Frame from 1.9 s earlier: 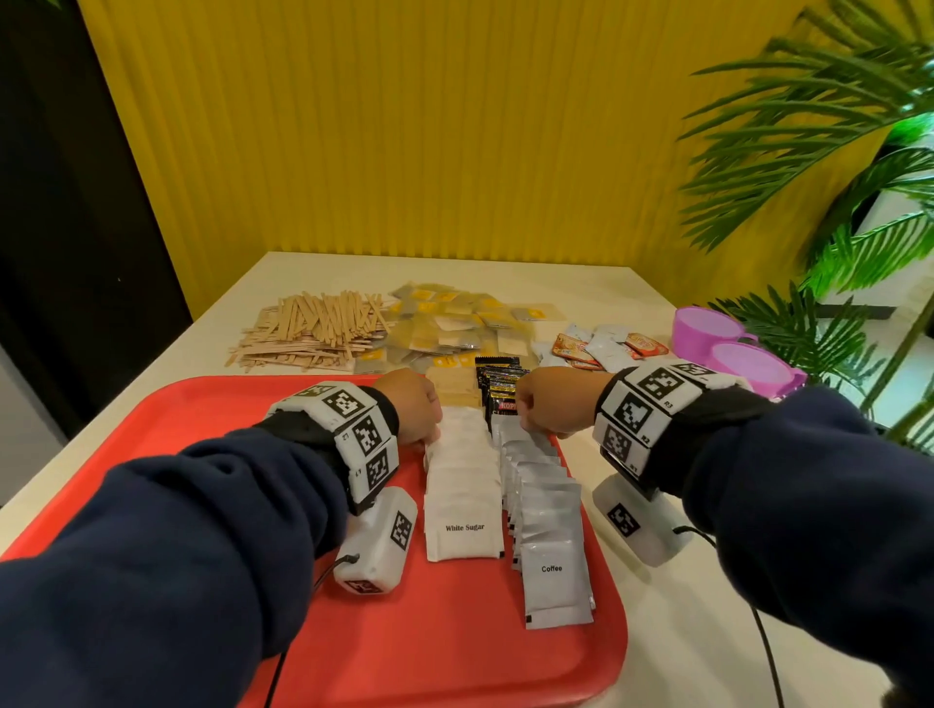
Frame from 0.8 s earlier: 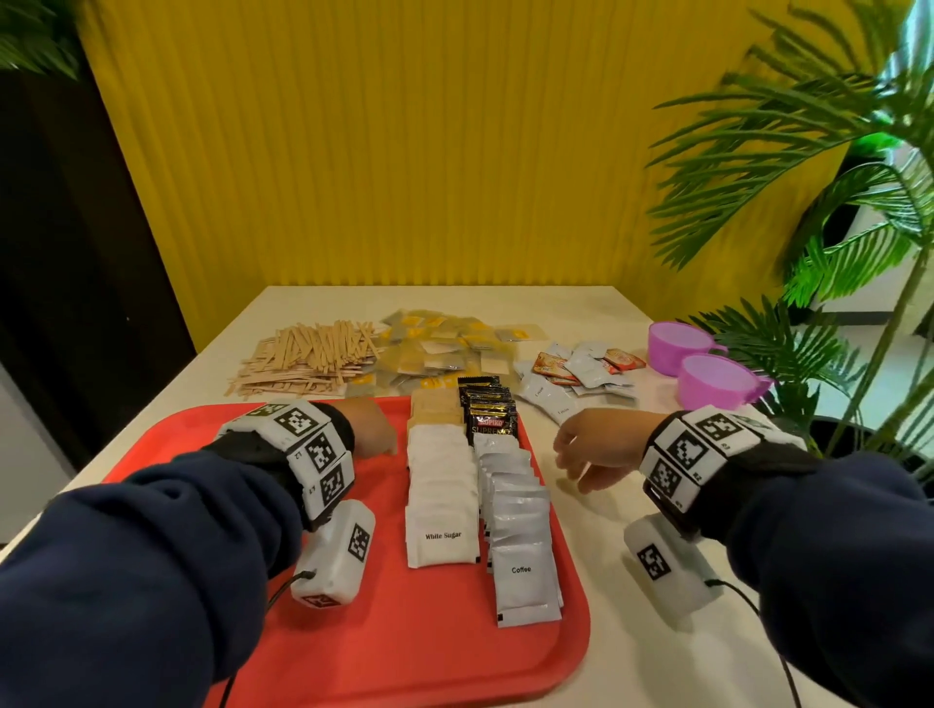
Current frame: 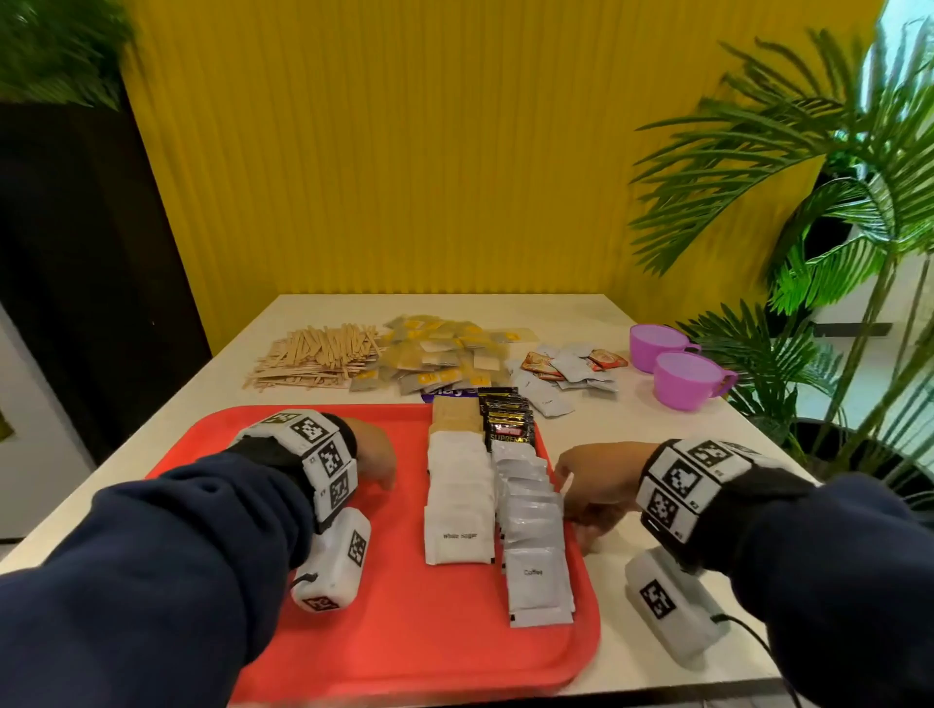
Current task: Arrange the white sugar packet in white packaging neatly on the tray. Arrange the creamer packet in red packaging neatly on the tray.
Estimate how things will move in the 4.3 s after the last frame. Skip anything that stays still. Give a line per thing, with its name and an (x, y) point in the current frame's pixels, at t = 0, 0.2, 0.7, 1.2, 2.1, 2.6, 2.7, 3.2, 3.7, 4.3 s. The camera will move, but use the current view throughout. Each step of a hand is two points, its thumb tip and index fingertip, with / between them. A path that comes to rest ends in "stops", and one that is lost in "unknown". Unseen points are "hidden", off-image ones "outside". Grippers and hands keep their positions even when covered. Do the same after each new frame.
red plastic tray: (350, 528) (396, 542) (484, 529) (495, 516) stops
bunch of red creamer packets: (552, 365) (552, 365) (552, 365) (552, 365) (552, 365) (552, 365) (552, 365) (537, 355) (517, 331) (510, 325)
left hand: (392, 483)/(376, 479) (426, 499)/(414, 487) (518, 498)/(506, 477) (527, 473)/(515, 454) (502, 357)/(499, 354) (528, 347)/(527, 350) (531, 350)/(530, 353) (533, 339)/(527, 324) (516, 341)/(515, 340) (515, 335)/(515, 331)
right hand: (567, 516)/(555, 511) (623, 536)/(604, 526) (724, 520)/(688, 499) (716, 491)/(683, 474) (574, 337)/(571, 322) (553, 364)/(550, 348) (553, 376)/(549, 356) (547, 359)/(544, 355) (536, 331)/(532, 324) (584, 364)/(594, 351)

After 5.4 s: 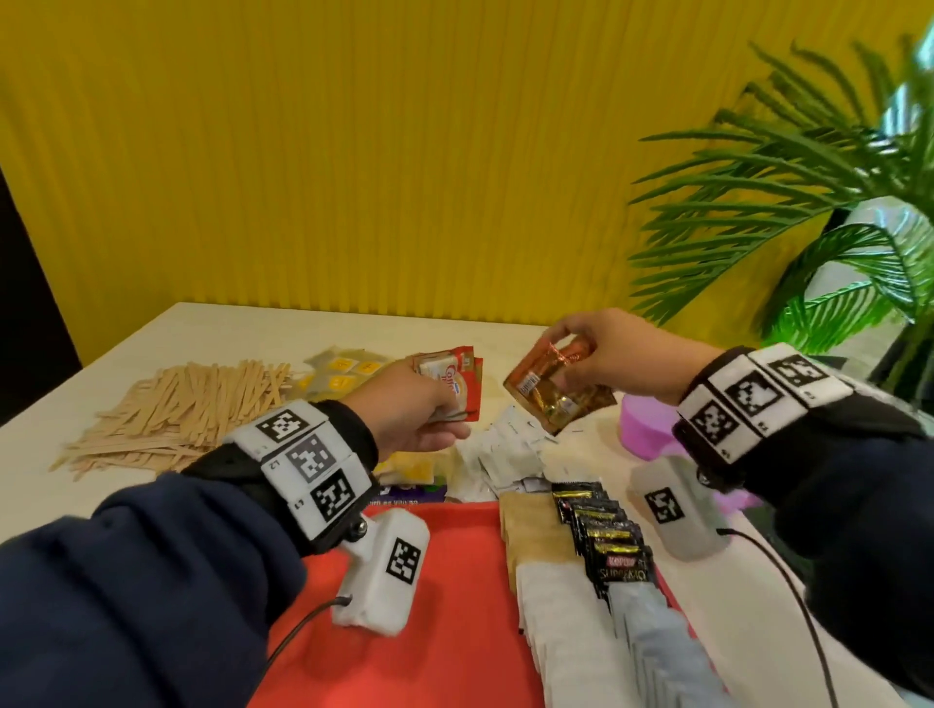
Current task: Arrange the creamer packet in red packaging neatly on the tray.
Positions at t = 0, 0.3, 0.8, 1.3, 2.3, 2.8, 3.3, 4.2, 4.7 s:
bunch of red creamer packets: (454, 382) (477, 447) (508, 617) (539, 659) (499, 574) (474, 581) (436, 543) stops
left hand: (457, 396)/(463, 386) (477, 444)/(489, 457) (562, 613)/outside (536, 662)/(566, 677) (455, 526)/(473, 560) (478, 565)/(500, 525) (442, 573)/(458, 496) (418, 519)/(449, 494) (417, 495)/(478, 488)
right hand: (549, 380)/(532, 349) (535, 436)/(542, 424) outside (589, 664)/(609, 633) (532, 554)/(543, 553) (488, 567)/(516, 518) (471, 537)/(460, 548) (484, 533)/(482, 489) (477, 530)/(482, 517)

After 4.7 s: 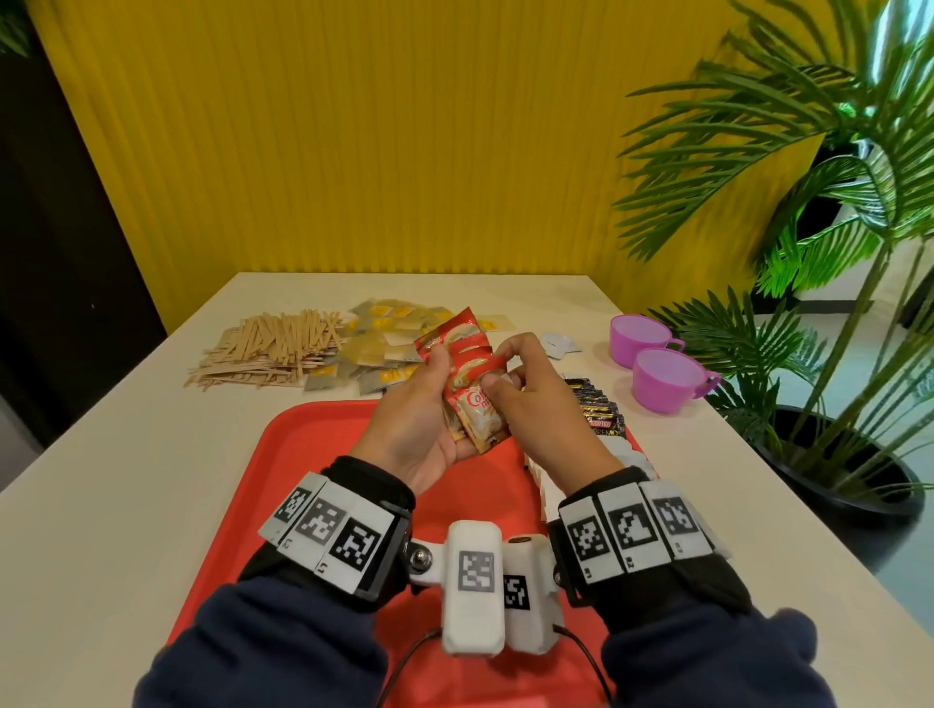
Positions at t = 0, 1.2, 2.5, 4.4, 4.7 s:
left hand: (449, 349)/(488, 351) (448, 351)/(489, 351) (478, 373)/(502, 352) unknown
right hand: (488, 370)/(490, 361) (478, 363)/(482, 328) (485, 361)/(481, 345) unknown

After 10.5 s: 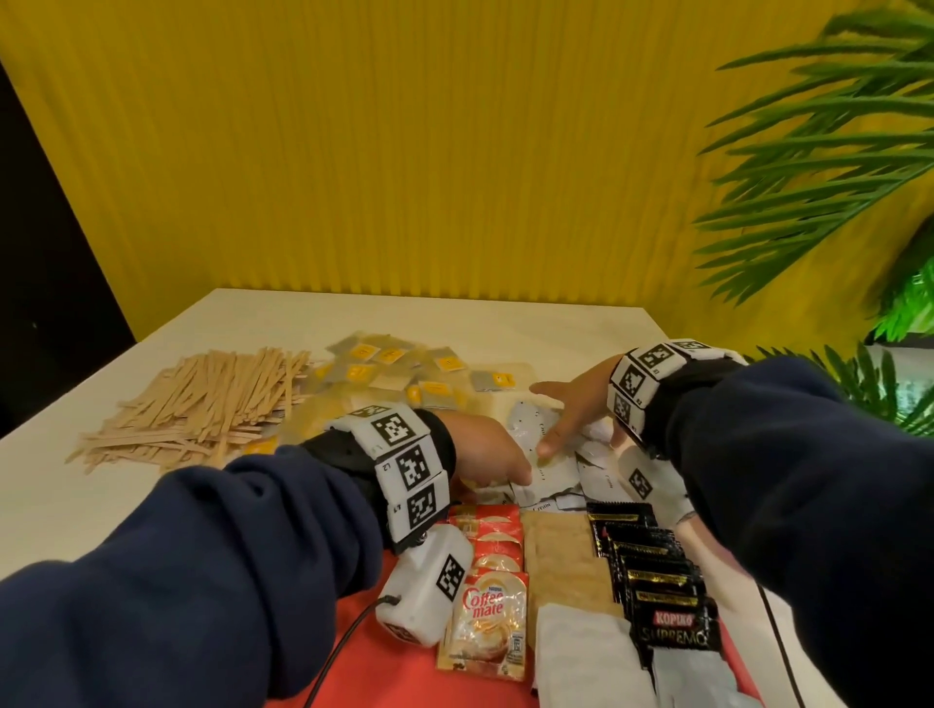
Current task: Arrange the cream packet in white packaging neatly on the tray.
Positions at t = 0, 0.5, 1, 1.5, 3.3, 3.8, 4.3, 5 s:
large bunch of white cream packets: (547, 455) (542, 469) (543, 460) (557, 391) outside outside hidden hidden
black coffee packet: (620, 514) (620, 514) (620, 514) (620, 514) (620, 514) (620, 514) (620, 514) (522, 528)
left hand: (531, 474)/(518, 472) (528, 460)/(525, 458) (531, 467)/(533, 464) (513, 399)/(504, 387) (120, 598)/(126, 592) (207, 530)/(210, 526) (443, 506)/(438, 521) (513, 488)/(511, 486)
right hand: (539, 449)/(535, 386) (541, 474)/(535, 440) (551, 455)/(536, 447) (569, 387)/(565, 373) (685, 584)/outside (582, 596)/outside (579, 527)/(581, 555) (552, 476)/(547, 522)

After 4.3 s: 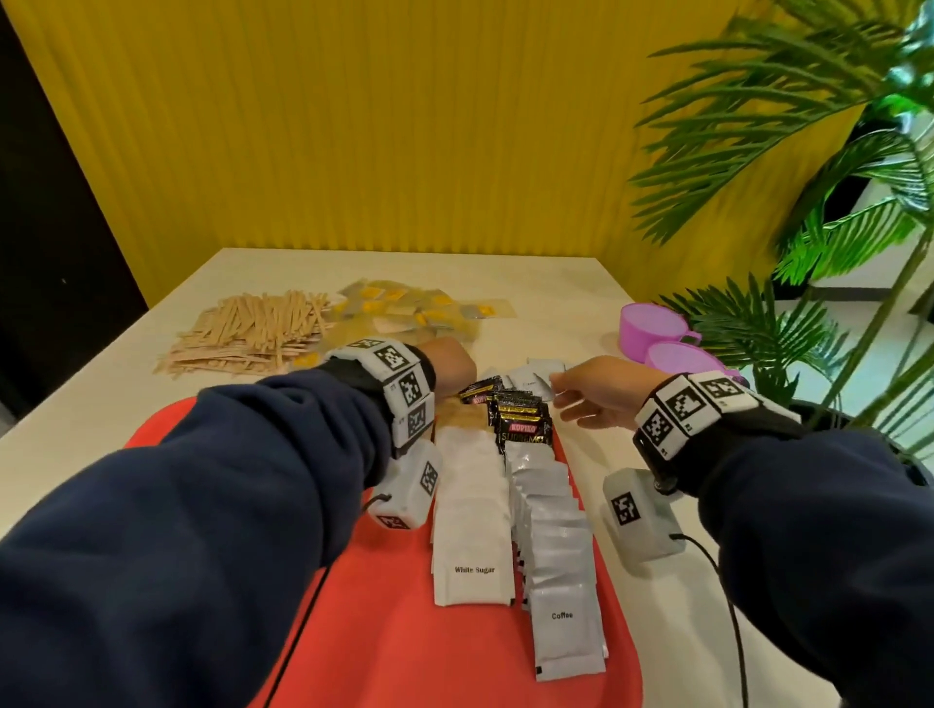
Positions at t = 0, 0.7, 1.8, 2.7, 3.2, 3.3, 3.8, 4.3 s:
small bunch of white cream packets: (536, 380) hidden (531, 378) (517, 372) (535, 374) (540, 378) (547, 292) (540, 293)
black coffee packet: (480, 390) (511, 390) stops
left hand: (456, 380)/(452, 393) (504, 362)/(501, 368) (507, 335)/(496, 356) (514, 329)/(497, 379) (521, 318)/(514, 361) (523, 316)/(515, 352) (552, 230)/(584, 282) (559, 281)/(558, 278)
right hand: (548, 381)/(550, 399) (530, 350)/(527, 385) (536, 400)/(557, 344) (519, 386)/(515, 355) (547, 389)/(541, 376) (551, 389)/(545, 371) (536, 300)/(532, 280) (533, 300)/(510, 250)

